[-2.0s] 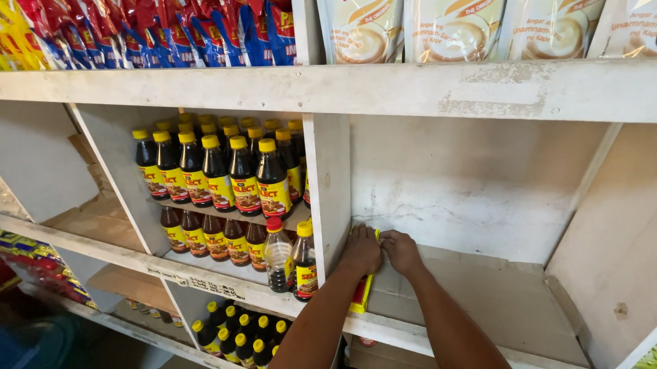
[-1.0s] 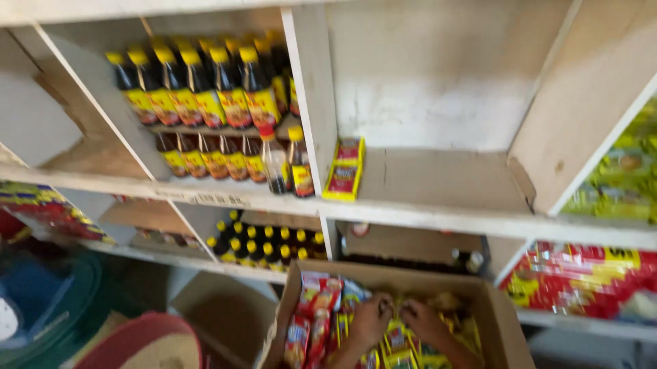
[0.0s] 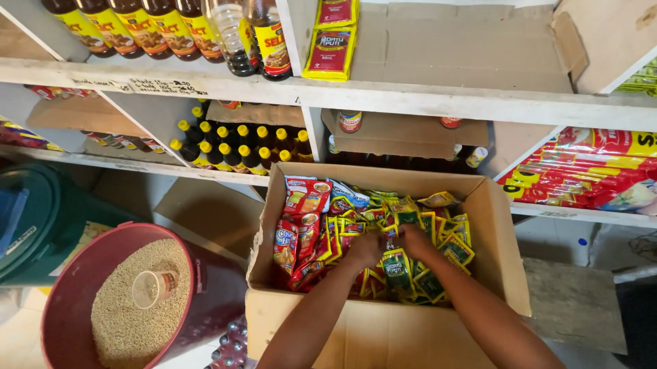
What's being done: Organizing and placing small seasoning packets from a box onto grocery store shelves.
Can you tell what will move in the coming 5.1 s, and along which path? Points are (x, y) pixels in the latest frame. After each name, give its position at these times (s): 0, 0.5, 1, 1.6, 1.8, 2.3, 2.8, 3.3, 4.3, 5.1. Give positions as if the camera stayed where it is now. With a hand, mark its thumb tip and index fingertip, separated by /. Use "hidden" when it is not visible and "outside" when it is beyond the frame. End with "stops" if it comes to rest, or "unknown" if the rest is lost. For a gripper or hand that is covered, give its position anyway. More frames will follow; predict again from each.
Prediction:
red and yellow seasoning packet: (389, 242) (388, 226) (384, 225) (381, 224) (373, 216) (363, 115) (329, 33) (318, 34) (309, 45) (327, 48)
left hand: (384, 242)/(384, 242) (378, 216)/(376, 221) (376, 217)/(373, 215) (367, 227)/(367, 233) (362, 223)/(362, 227) (356, 142)/(342, 122) (302, 56)/(294, 53) (292, 48)/(284, 58) (283, 63)/(276, 69) (373, 214)/(372, 209)
right hand: (392, 241)/(394, 235) (389, 218)/(390, 215) (386, 217)/(388, 214) (393, 207)/(390, 210) (387, 198)/(384, 200) (375, 89)/(383, 76) (349, 2)/outside (339, 5)/(337, 8) (309, 49)/(308, 22) (382, 196)/(380, 194)

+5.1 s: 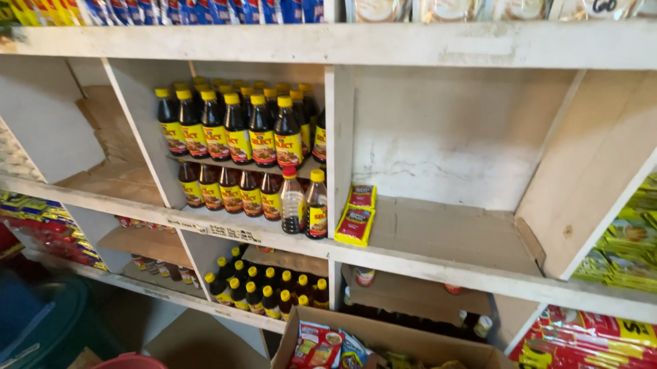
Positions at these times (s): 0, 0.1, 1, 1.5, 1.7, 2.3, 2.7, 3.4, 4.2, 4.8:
red and yellow seasoning packet: hidden hidden outside outside outside (401, 360) (402, 364) (398, 368) (387, 237) (365, 183)
left hand: (384, 363)/(384, 357) (387, 359)/(386, 357) outside/(395, 368) outside/(395, 368) (398, 362)/(394, 356) (391, 345)/(392, 356) (390, 354)/(391, 364) outside (372, 255)/(374, 265) (351, 194)/(359, 199)
right hand: (393, 343)/(392, 340) (394, 366)/(392, 360) outside outside/(420, 368) (416, 354)/(410, 350) (407, 348)/(409, 348) (412, 348)/(411, 353) (411, 342)/(407, 344) (405, 211)/(398, 222) (378, 166)/(377, 178)

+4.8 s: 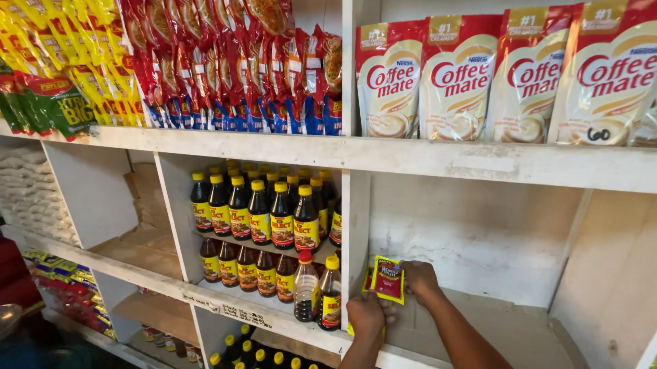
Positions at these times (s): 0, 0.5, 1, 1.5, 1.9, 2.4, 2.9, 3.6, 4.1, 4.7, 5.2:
left hand: (372, 290)/(381, 296) (371, 291)/(375, 287) (397, 300)/(384, 280) (396, 304)/(379, 277) (393, 303)/(381, 277) (403, 312)/(388, 287) outside outside outside outside outside
right hand: (401, 261)/(400, 273) (393, 263)/(390, 269) (393, 264)/(393, 267) (383, 274)/(380, 271) (385, 275)/(381, 270) (391, 264)/(389, 261) outside outside outside outside outside

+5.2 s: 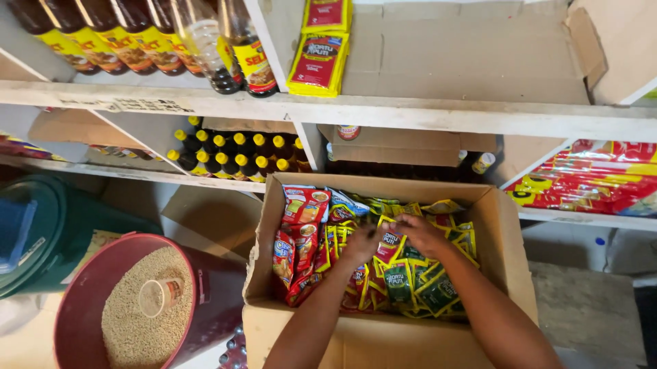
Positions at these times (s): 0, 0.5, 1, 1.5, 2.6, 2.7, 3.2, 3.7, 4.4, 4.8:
red and yellow seasoning packet: (388, 242) (392, 236) (392, 231) (395, 225) (350, 111) (342, 91) (318, 54) (315, 61) (304, 71) (320, 52)
left hand: (387, 226)/(376, 225) (401, 251)/(393, 242) (396, 238)/(396, 236) (396, 244)/(401, 238) (332, 138)/(336, 149) (319, 116)/(325, 129) (289, 75)/(300, 86) (282, 74)/(295, 88) (268, 83)/(286, 101) (347, 159)/(349, 168)
right hand: (392, 228)/(393, 230) (397, 216)/(393, 218) (403, 213)/(397, 216) (408, 204)/(407, 208) (368, 73)/(364, 93) (359, 51)/(356, 72) (332, 18)/(332, 31) (327, 27)/(336, 34) (290, 65)/(288, 35) (383, 161)/(377, 174)

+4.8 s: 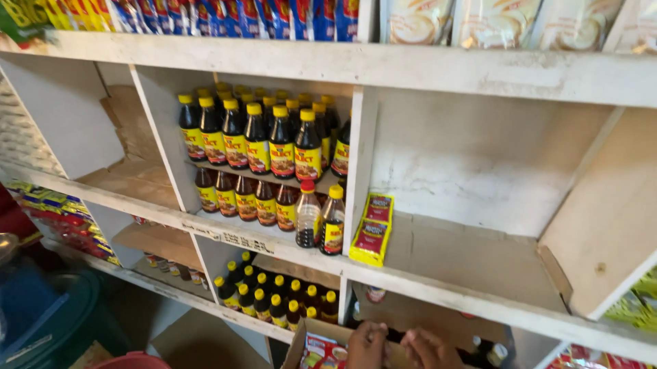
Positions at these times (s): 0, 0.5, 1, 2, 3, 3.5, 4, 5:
green and yellow seasoning packet: hidden outside outside outside outside (437, 288) (421, 237) (403, 230)
left hand: (382, 325)/(383, 334) outside outside outside outside (424, 313)/(425, 314) (414, 256)/(411, 245) (432, 264)/(412, 244)
right hand: (413, 334)/(407, 346) outside outside outside outside (456, 260)/(442, 267) (432, 218)/(422, 226) (403, 230)/(400, 220)

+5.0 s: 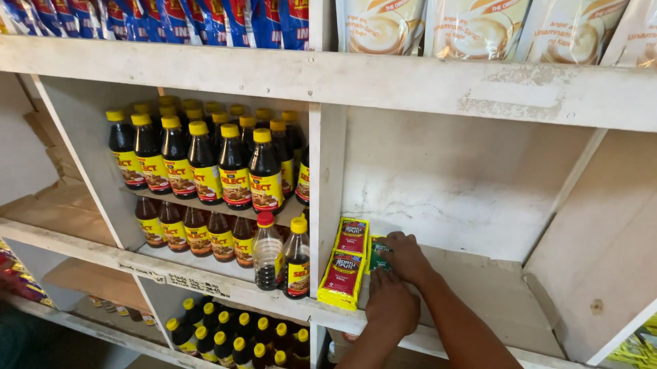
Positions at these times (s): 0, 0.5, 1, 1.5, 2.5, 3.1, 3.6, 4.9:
green and yellow seasoning packet: hidden hidden hidden hidden outside outside outside (398, 324)
left hand: (412, 297)/(391, 272) (408, 304)/(400, 284) outside outside outside outside outside (377, 347)/(379, 357)
right hand: (380, 254)/(377, 242) (376, 255)/(378, 242) outside outside outside outside outside (420, 294)/(413, 302)

